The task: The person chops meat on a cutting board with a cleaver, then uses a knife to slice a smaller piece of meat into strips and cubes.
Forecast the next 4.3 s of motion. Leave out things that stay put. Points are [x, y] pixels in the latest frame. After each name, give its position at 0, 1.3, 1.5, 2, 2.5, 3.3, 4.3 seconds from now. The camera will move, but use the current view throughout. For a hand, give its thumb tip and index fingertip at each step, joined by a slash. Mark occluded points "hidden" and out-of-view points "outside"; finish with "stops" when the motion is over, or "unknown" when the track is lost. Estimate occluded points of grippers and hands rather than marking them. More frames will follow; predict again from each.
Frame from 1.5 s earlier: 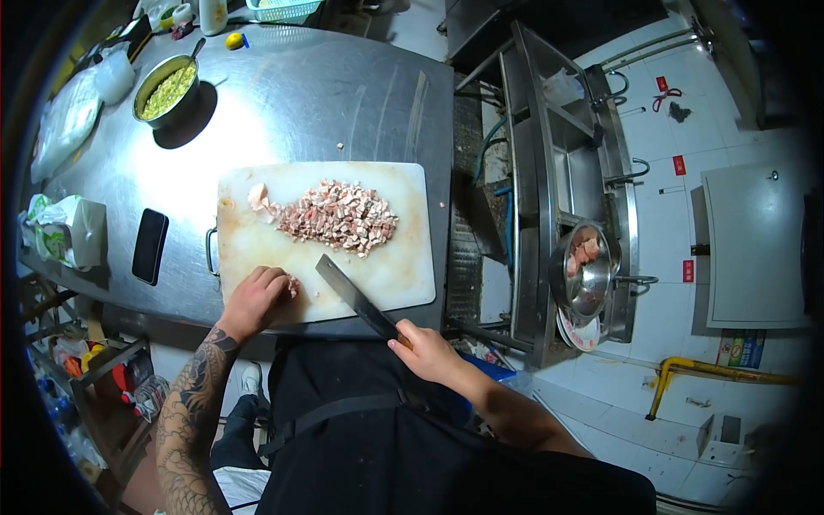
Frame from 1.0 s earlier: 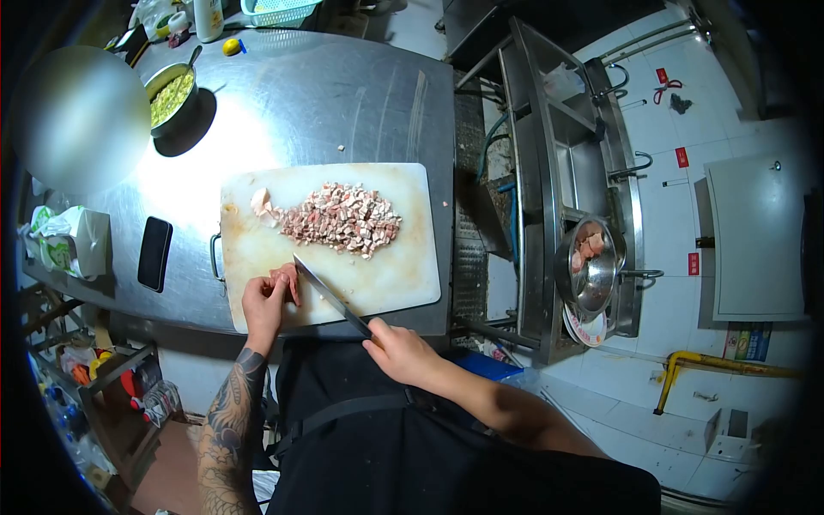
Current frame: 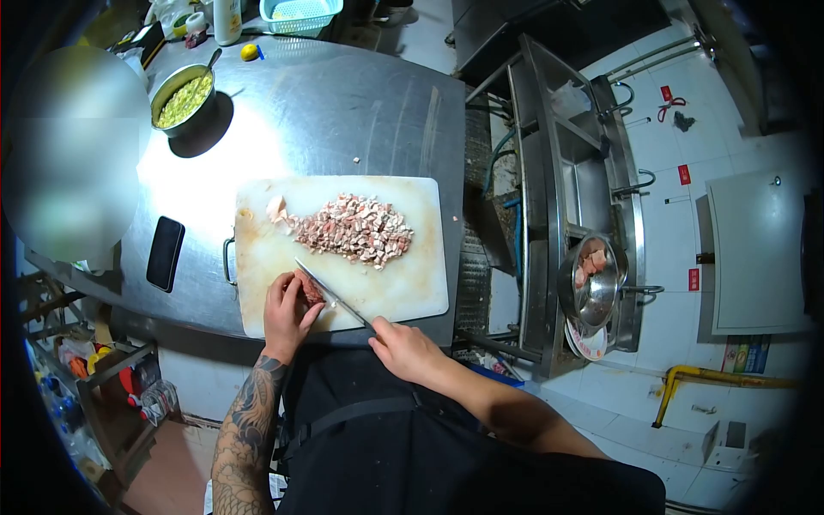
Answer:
steel cleaver: [332, 294] [322, 300] [318, 298] [322, 296] [304, 280] [315, 296] [311, 291]
left hand: [317, 302]/[297, 278] [305, 307]/[303, 285] [304, 306]/[301, 284] [304, 298]/[302, 280] stops
right hand: [372, 340]/[381, 331] [362, 346]/[372, 340] [357, 344]/[368, 337] [360, 342]/[370, 336] [344, 323]/[353, 319] [358, 341]/[369, 336] [345, 330]/[354, 324]

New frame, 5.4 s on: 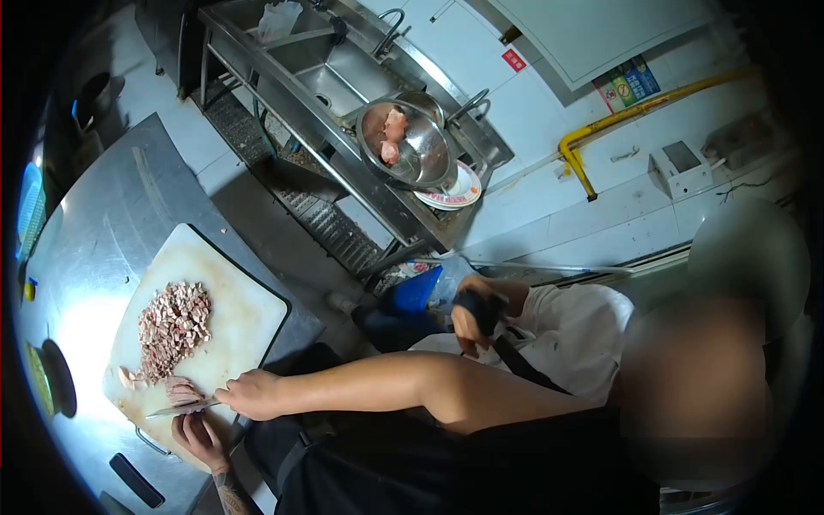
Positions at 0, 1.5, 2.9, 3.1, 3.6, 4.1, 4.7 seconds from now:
steel cleaver: [187, 408] [174, 355] [173, 356] [171, 355] [171, 357] [170, 357] [182, 418]
left hand: [198, 421]/[186, 413] [196, 417]/[186, 413] [181, 440]/[167, 441] [177, 442]/[165, 442] [173, 439]/[161, 439] [175, 437]/[164, 437] [196, 423]/[184, 419]
right hand: [237, 410]/[230, 396] [221, 359]/[205, 349] [228, 355]/[209, 345] [227, 354]/[208, 345] [226, 356]/[207, 347] [224, 355]/[207, 343] [232, 415]/[221, 403]

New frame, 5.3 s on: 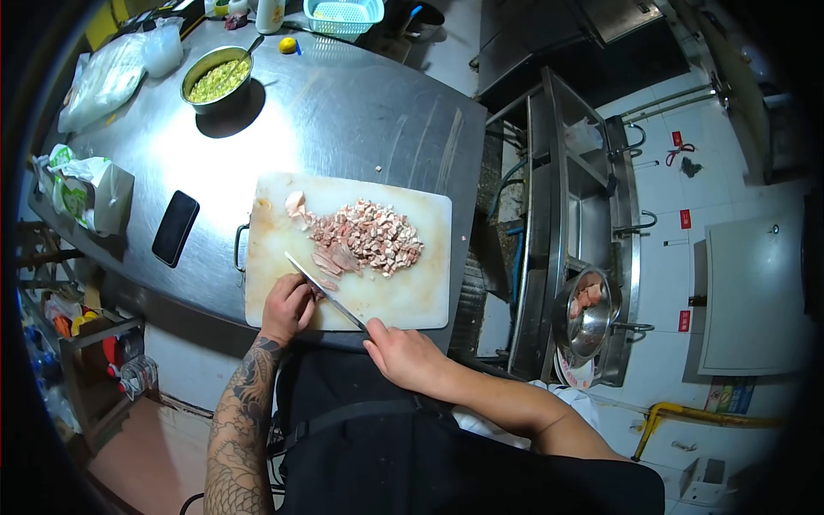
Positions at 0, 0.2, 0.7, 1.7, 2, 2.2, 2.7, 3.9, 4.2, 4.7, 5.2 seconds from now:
steel cleaver: [328, 295] [312, 281] [318, 287] [317, 296] [304, 286] [298, 283] [370, 271] [379, 246] [381, 244] [386, 240] [365, 257]
left hand: [309, 299]/[308, 288] [309, 298]/[307, 287] [308, 296]/[306, 285] [306, 301]/[302, 292] [305, 299]/[300, 291] [304, 300]/[300, 292] [312, 292]/[314, 276] [328, 294]/[338, 259] [327, 293]/[338, 259] [314, 302]/[335, 265] [317, 300]/[313, 269]
right hand: [367, 345]/[379, 335] [349, 331]/[361, 323] [353, 332]/[363, 324] [358, 342]/[368, 334] [338, 327]/[347, 319] [334, 323]/[342, 315] [398, 321]/[409, 314] [401, 298]/[409, 292] [400, 297]/[410, 291] [403, 294]/[411, 287] [388, 307]/[398, 303]

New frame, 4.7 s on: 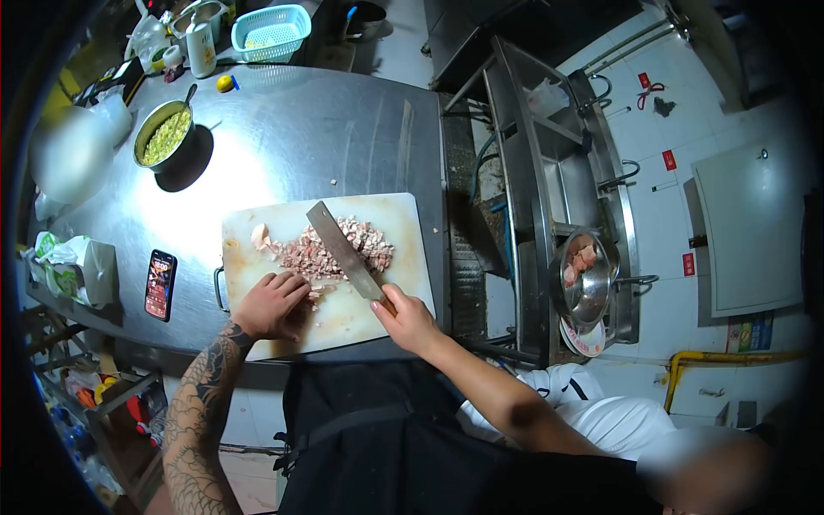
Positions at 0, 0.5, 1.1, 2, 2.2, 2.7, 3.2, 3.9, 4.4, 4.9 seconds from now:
steel cleaver: [346, 255] [330, 275] [310, 302] [295, 298] [300, 307] [288, 302] [298, 314] [301, 321] [279, 297] [294, 323]
small piece of raw meat: [306, 300] [299, 305] [300, 307] [300, 307] [298, 307] [296, 306] [293, 302] stops
left hand: [296, 328]/[307, 288] [300, 325]/[289, 296] [304, 322]/[284, 292] [304, 323]/[290, 299] [301, 328]/[289, 305] [301, 326]/[289, 306] [297, 327]/[289, 313] [294, 335]/[285, 318] [299, 334]/[289, 318] [295, 332]/[282, 318]
right hand: [374, 304]/[382, 295] [363, 320]/[372, 313] [349, 340]/[357, 333] [337, 332]/[345, 324] [345, 349]/[356, 340] [328, 337]/[335, 330] [337, 354]/[348, 348] [337, 367]/[345, 357] [315, 339]/[323, 331] [336, 364]/[345, 356]

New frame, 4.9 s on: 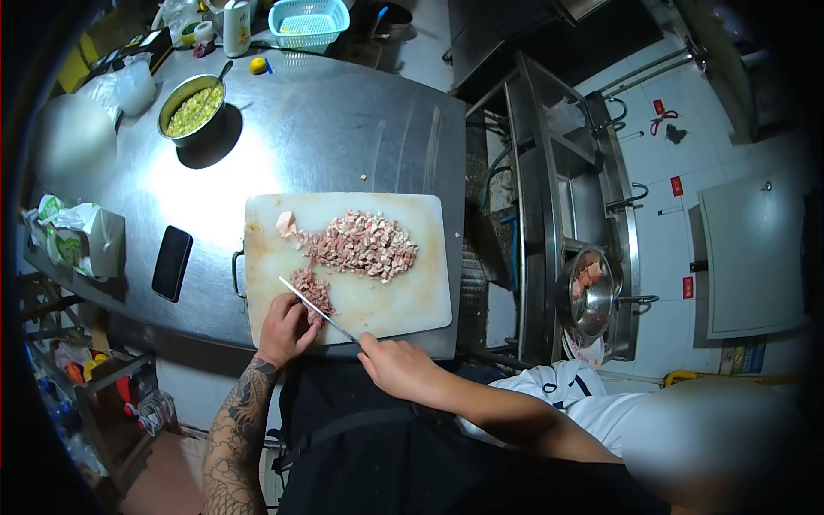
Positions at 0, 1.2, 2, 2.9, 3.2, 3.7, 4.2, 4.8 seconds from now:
steel cleaver: [321, 313] [303, 307] [305, 315] [337, 296] [330, 312] [316, 308] [345, 290] [338, 302]
small piece of raw meat: [310, 292] [310, 295] [309, 296] [322, 269] [327, 265] [327, 265] [345, 259] [344, 268]
left hand: [316, 323]/[305, 307] [308, 323]/[300, 310] [304, 328]/[300, 318] [252, 330]/[250, 325] [252, 319]/[248, 309] [249, 289]/[239, 272] [248, 286]/[236, 271] [254, 284]/[244, 270]
right hand: [362, 357]/[371, 349] [339, 344]/[346, 337] [345, 356]/[352, 349] [375, 327]/[382, 319] [377, 332]/[383, 324] [358, 336]/[365, 329] [370, 330]/[380, 325] [374, 339]/[376, 326]

